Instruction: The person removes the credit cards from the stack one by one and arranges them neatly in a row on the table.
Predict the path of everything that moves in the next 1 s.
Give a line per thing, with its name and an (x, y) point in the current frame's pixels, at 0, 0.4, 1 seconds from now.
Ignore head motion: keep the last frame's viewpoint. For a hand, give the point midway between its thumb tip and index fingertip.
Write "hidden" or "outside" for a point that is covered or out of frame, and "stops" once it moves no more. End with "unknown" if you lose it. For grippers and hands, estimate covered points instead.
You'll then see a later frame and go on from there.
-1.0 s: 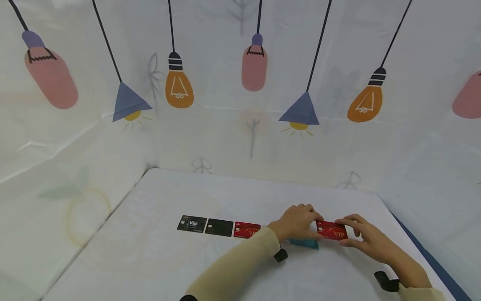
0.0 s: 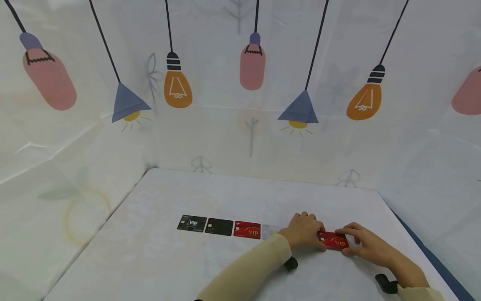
right hand: (341, 246) (341, 248) (336, 235)

